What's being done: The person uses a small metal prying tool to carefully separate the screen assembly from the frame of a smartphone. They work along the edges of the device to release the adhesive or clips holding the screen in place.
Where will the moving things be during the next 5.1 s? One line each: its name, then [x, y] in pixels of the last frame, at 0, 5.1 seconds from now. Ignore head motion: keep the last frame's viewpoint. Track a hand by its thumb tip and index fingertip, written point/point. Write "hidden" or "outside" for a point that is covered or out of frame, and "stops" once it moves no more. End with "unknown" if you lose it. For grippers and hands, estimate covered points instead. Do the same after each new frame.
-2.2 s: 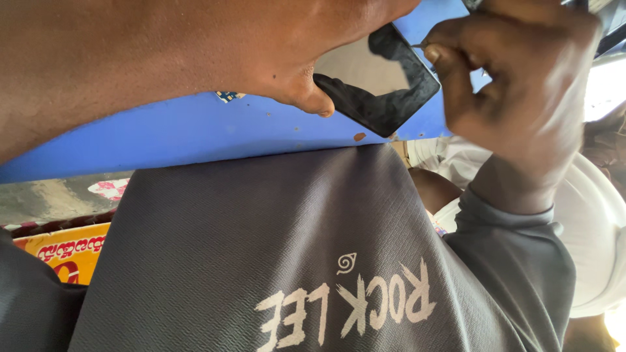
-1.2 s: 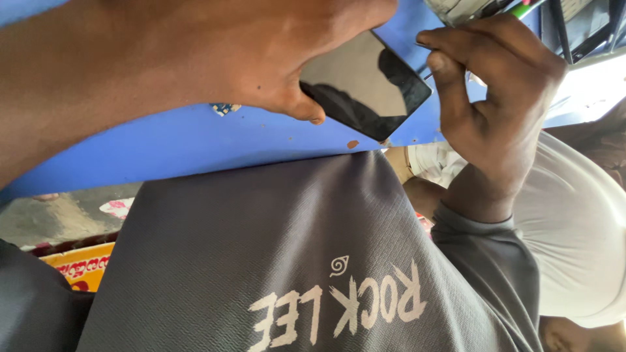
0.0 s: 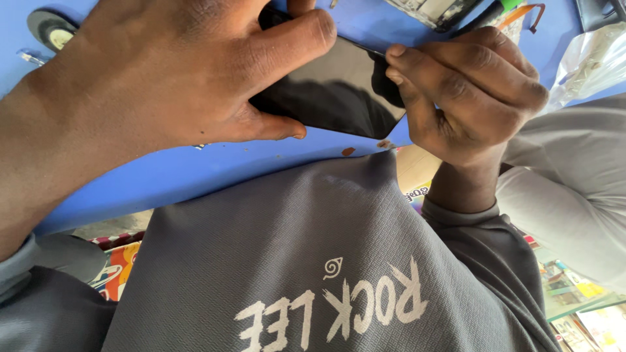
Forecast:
right hand: [388, 65]/[398, 52] [410, 75]/[386, 70]

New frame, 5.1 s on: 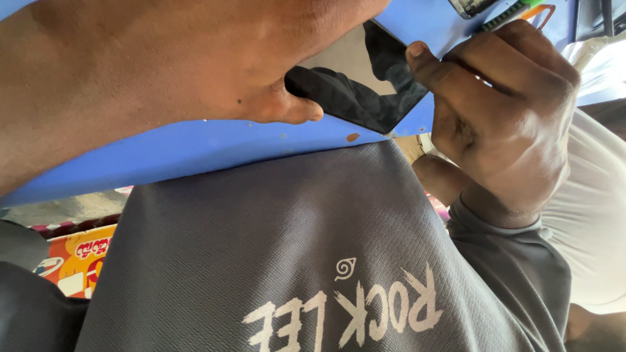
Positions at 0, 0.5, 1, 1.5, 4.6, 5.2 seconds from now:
small metal prying tool: hidden [449, 45] [431, 41] [424, 34] [426, 11] outside
black smartphone: hidden hidden [364, 61] [360, 59] [355, 43] [370, 31]
right hand: [445, 72]/[423, 63] [457, 60]/[465, 37] [463, 47]/[463, 40] [446, 39]/[451, 34] [449, 19]/[441, 6] outside

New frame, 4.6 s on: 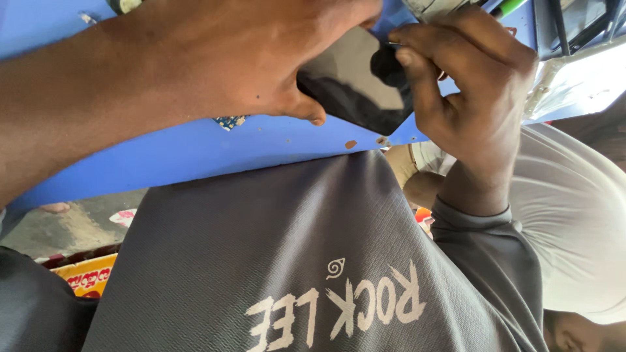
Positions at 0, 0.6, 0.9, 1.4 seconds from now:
small metal prying tool: [396, 44] [386, 22] [382, 24] hidden
black smartphone: [339, 68] [352, 59] [347, 60] [342, 67]
left hand: [322, 119]/[361, 13] [325, 119]/[357, 3] [320, 117]/outside [318, 113]/[343, 5]
right hand: [415, 50]/[407, 40] [397, 22]/[408, 15] [403, 27]/[402, 18] [389, 38]/[388, 19]

